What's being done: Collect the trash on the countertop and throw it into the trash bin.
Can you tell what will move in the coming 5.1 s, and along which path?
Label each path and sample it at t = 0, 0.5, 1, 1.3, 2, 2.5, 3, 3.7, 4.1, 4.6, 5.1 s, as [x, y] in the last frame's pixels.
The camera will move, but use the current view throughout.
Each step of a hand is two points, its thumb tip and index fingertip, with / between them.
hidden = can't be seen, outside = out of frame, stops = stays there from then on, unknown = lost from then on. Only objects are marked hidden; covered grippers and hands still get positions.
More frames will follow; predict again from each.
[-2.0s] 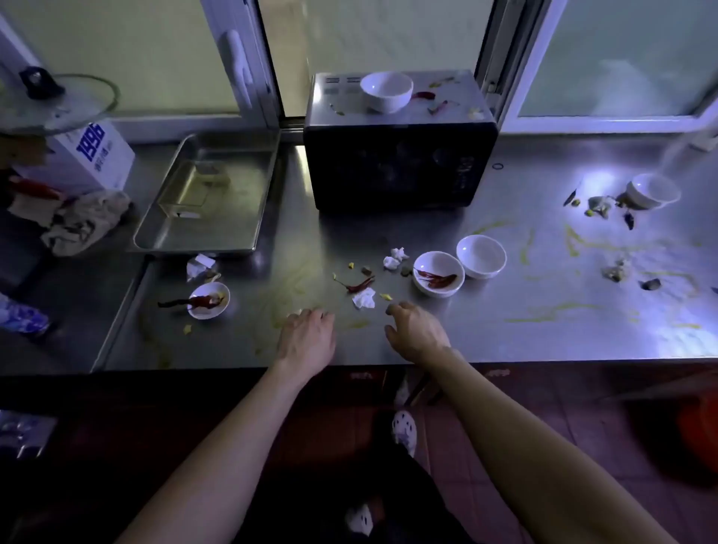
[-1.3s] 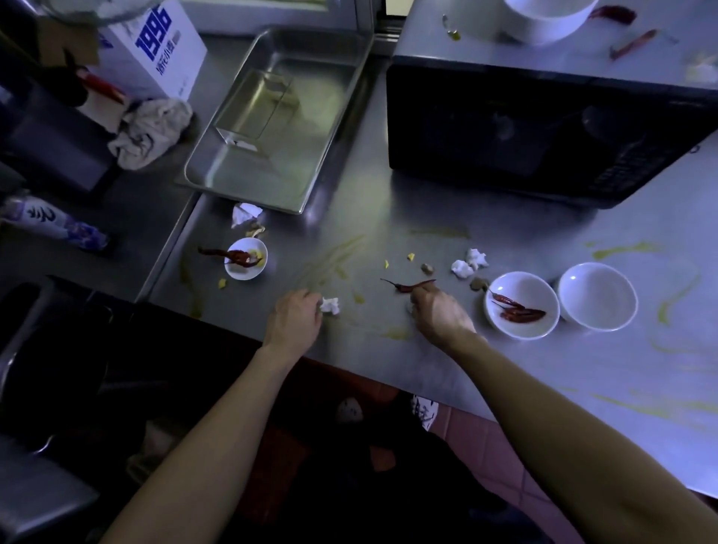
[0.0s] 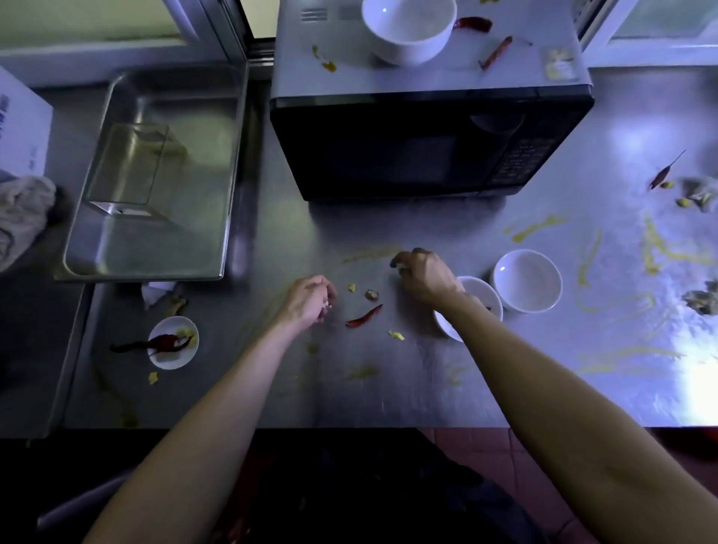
white paper scrap: [156, 293] [156, 293] [161, 289] [154, 300] [144, 330] [192, 348] hidden hidden hidden hidden hidden
tan peel scrap: [178, 304] [178, 304] [178, 304] [178, 304] [178, 304] [178, 304] [178, 304] [128, 317] hidden hidden hidden
left hand: [323, 296]/[332, 300] [189, 332]/[202, 333] [156, 293]/[151, 293] [150, 306]/[145, 309] [139, 344]/[134, 338] [200, 356]/[184, 342] [80, 322]/[84, 344] [67, 315]/[82, 335] [182, 277]/[186, 304] [333, 318]/[330, 344] [478, 329]/[462, 329]
right hand: [409, 270]/[398, 268] [276, 298]/[281, 304] [218, 323]/[226, 326] [212, 326]/[220, 324] [166, 326]/[170, 323] [203, 349]/[207, 344] [169, 316]/[174, 314] [123, 320]/[131, 317] [175, 304]/[187, 304] [343, 344]/[348, 350] [570, 374]/[567, 380]

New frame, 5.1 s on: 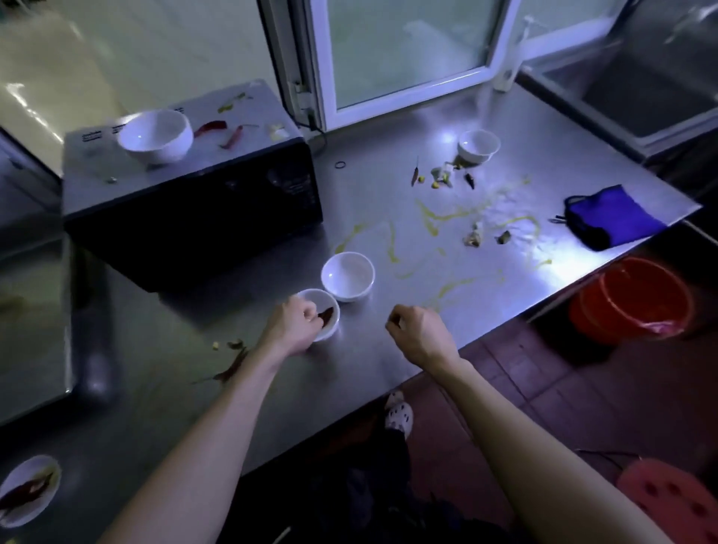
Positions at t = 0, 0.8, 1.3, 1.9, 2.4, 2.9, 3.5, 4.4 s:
stained tissue scrap: [475, 236] [475, 236] [473, 234] [472, 231] [463, 244] [478, 184] [490, 184] [619, 238]
left hand: [314, 322]/[298, 326] [441, 225]/[416, 238] [483, 240]/[462, 233] [472, 240]/[460, 236] [449, 243]/[443, 243] [451, 182]/[436, 178] [444, 166]/[435, 170] [589, 223]/[569, 245]
right hand: [391, 322]/[395, 328] [498, 224]/[486, 218] [482, 221]/[480, 224] [483, 220]/[481, 223] [469, 238]/[468, 241] [478, 185]/[485, 186] [491, 182]/[497, 185] [627, 249]/[639, 251]

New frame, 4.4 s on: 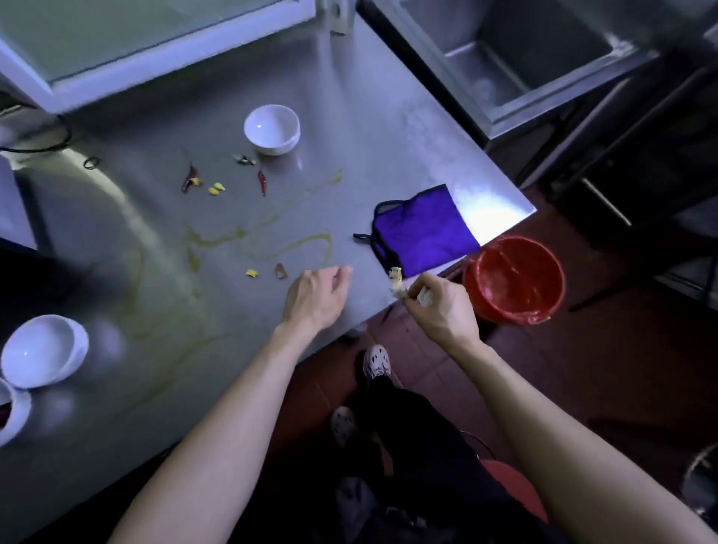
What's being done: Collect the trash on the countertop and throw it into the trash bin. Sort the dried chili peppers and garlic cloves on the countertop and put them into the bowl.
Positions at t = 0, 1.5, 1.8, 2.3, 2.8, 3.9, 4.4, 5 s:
stained tissue scrap: [396, 280] [515, 300] [515, 294] [529, 287] hidden hidden hidden hidden
left hand: [351, 267]/[331, 294] [495, 296]/[492, 277] [492, 294]/[495, 279] [507, 289]/[508, 276] [533, 253]/[517, 240] [256, 284]/[249, 272] [261, 275]/[250, 274] [240, 245]/[241, 248]
right hand: [401, 296]/[415, 300] [517, 305]/[520, 299] [514, 294]/[519, 293] [539, 298]/[534, 293] [567, 241]/[567, 238] [283, 267]/[287, 267] [278, 259]/[283, 257] [272, 214]/[287, 216]

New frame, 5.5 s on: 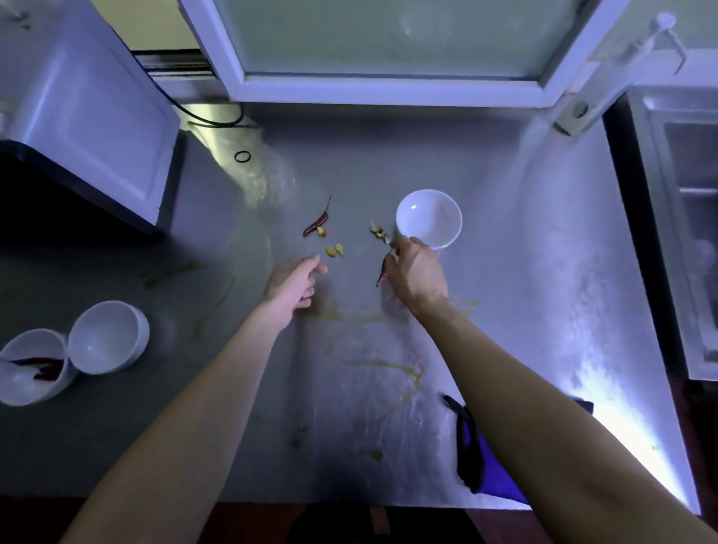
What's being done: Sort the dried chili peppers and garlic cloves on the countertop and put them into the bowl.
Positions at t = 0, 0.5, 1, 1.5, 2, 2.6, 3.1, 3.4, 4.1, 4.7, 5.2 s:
yellow garlic clove: [330, 251] [329, 256] [328, 261] [327, 265] hidden hidden hidden hidden hidden hidden hidden
unpeeled garlic bits: [379, 232] [376, 235] [372, 238] [369, 240] [348, 251] [316, 267] hidden hidden hidden hidden hidden
left hand: [315, 261]/[322, 273] [349, 258]/[330, 240] [350, 257]/[335, 248] [328, 258]/[320, 257] [331, 262]/[324, 256] [307, 269]/[315, 265] [286, 259]/[295, 258] [278, 252]/[282, 257] [279, 268]/[283, 267] [216, 324]/[208, 332] [55, 415]/[43, 431]
right hand: [399, 258]/[396, 261] [381, 235]/[377, 223] [381, 237]/[377, 234] [377, 248]/[373, 239] [369, 252]/[366, 242] [306, 276]/[305, 265] [350, 258]/[352, 254] [347, 251]/[346, 250] [277, 262]/[278, 260] [260, 332]/[268, 329] [142, 401]/[156, 393]

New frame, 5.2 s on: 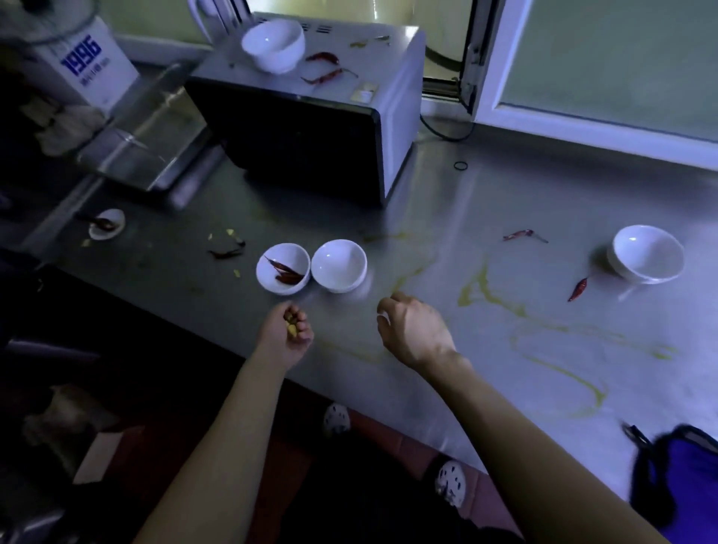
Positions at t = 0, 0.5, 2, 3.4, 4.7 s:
left hand: [296, 307]/[294, 312] [194, 265]/[185, 275] [225, 246]/[222, 241] [211, 223]/[210, 223] outside
right hand: [381, 314]/[384, 314] [231, 280]/[237, 277] [247, 240]/[249, 241] [187, 224]/[190, 220] outside

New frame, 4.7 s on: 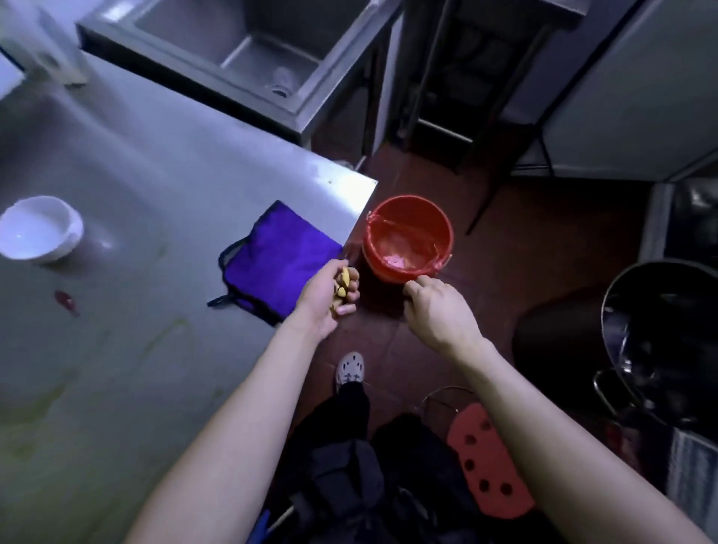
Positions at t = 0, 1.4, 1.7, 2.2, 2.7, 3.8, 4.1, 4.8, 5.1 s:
left hand: [348, 267]/[352, 278] [416, 236]/[406, 232] [443, 191]/[429, 192] [279, 316]/[264, 326] outside outside outside outside outside
right hand: [414, 304]/[416, 306] [443, 235]/[438, 231] [465, 200]/[460, 197] [330, 253]/[325, 251] [123, 531]/[107, 537] outside outside outside outside

